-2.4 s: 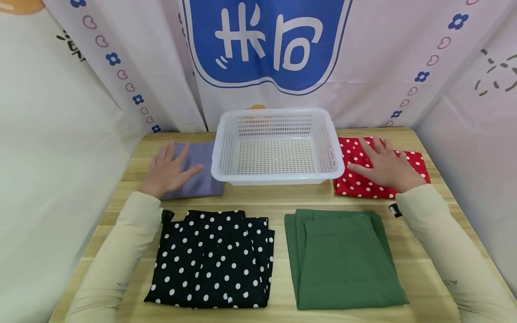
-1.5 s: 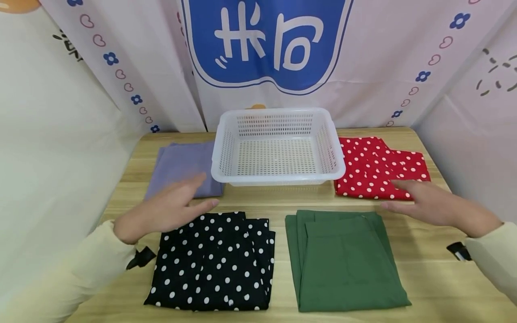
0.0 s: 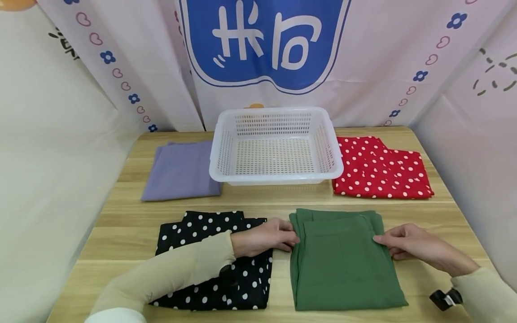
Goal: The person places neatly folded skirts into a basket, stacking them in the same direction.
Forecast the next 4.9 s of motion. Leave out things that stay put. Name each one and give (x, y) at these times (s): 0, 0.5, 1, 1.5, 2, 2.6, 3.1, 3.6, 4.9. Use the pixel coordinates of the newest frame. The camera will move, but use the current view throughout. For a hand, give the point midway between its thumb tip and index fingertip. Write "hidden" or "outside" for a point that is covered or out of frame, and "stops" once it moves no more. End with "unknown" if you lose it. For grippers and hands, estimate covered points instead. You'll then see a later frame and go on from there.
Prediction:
folded green skirt: (344, 259) (345, 259) (343, 256) (339, 246) (321, 218) (291, 170) (281, 140) (275, 136) (278, 154)
left hand: (293, 239) (298, 234) (298, 231) (290, 222) (268, 197) (244, 149) (239, 119) (237, 118) (215, 131)
right hand: (372, 243) (362, 238) (359, 241) (359, 231) (342, 200) (309, 153) (298, 127) (292, 125) (339, 126)

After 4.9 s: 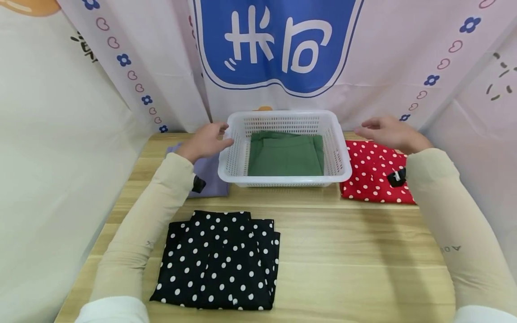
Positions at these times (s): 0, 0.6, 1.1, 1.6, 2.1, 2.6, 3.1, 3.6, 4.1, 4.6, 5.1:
folded red polka-dot skirt: (384, 173) (389, 174) (390, 175) (392, 186) (393, 209) (397, 222) (365, 232) (347, 234) (349, 234) stops
left hand: (225, 133) (231, 149) stops
right hand: (348, 129) (360, 167) (359, 174) (360, 185) (364, 207) (365, 220) (334, 234) (321, 234) (385, 215) (394, 222) (379, 219)

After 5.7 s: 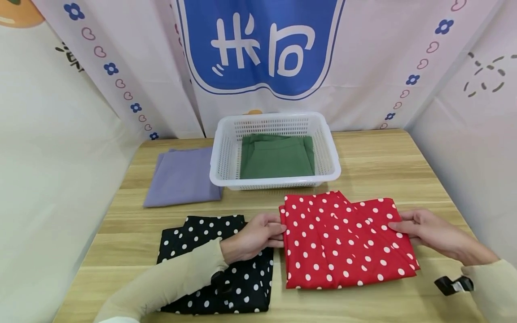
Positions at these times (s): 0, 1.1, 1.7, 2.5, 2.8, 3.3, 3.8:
folded red polka-dot skirt: (347, 242) (279, 158) (271, 152) (266, 155) stops
folded black polka-dot skirt: (213, 266) (213, 266) (213, 266) (213, 266) (211, 268) (242, 261) (271, 253)
left hand: (282, 226) (222, 145) (219, 133) (193, 201) (199, 240) unknown
right hand: (380, 223) (318, 143) (308, 139) (305, 145) (305, 149) unknown

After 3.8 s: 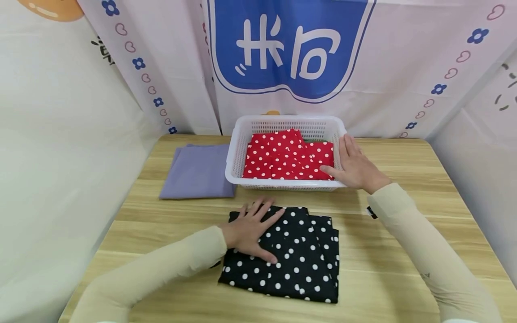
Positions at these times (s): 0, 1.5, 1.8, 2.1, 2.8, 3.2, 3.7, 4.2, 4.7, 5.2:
folded black polka-dot skirt: (282, 254) (297, 248) (297, 248) (297, 249) (298, 249) (302, 245) (303, 199) (293, 150) (288, 157) (288, 157)
left hand: (273, 233) (226, 218) (233, 228) (243, 234) (245, 235) (240, 230) (236, 187) (237, 140) (230, 134) (202, 151)
right hand: (323, 153) (360, 223) (347, 232) (341, 241) (339, 245) (348, 236) (349, 192) (334, 143) (340, 134) (333, 134)

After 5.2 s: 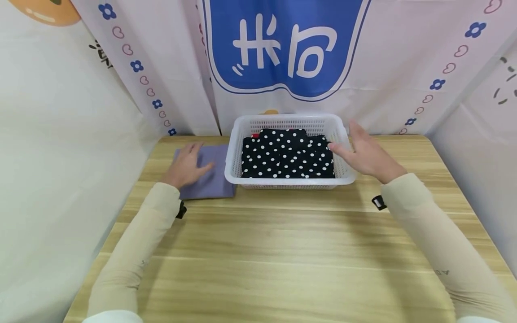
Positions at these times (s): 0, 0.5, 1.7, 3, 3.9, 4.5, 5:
folded lavender skirt: (199, 172) (199, 172) (204, 192) (217, 231) (285, 241) stops
left hand: (201, 152) (208, 167) (210, 190) (227, 229) (269, 221) (227, 215) (247, 223)
right hand: (332, 131) (316, 146) unknown

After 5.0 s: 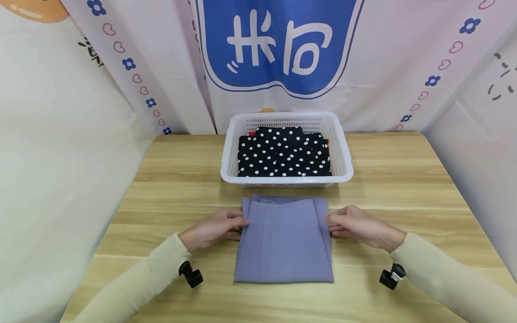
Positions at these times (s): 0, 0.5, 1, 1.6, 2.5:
folded lavender skirt: (284, 240) (285, 239) (291, 243) (294, 223) (287, 150)
left hand: (244, 223) (248, 217) (249, 220) (242, 199) (245, 133)
right hand: (317, 222) (309, 220) (317, 223) (324, 198) (313, 130)

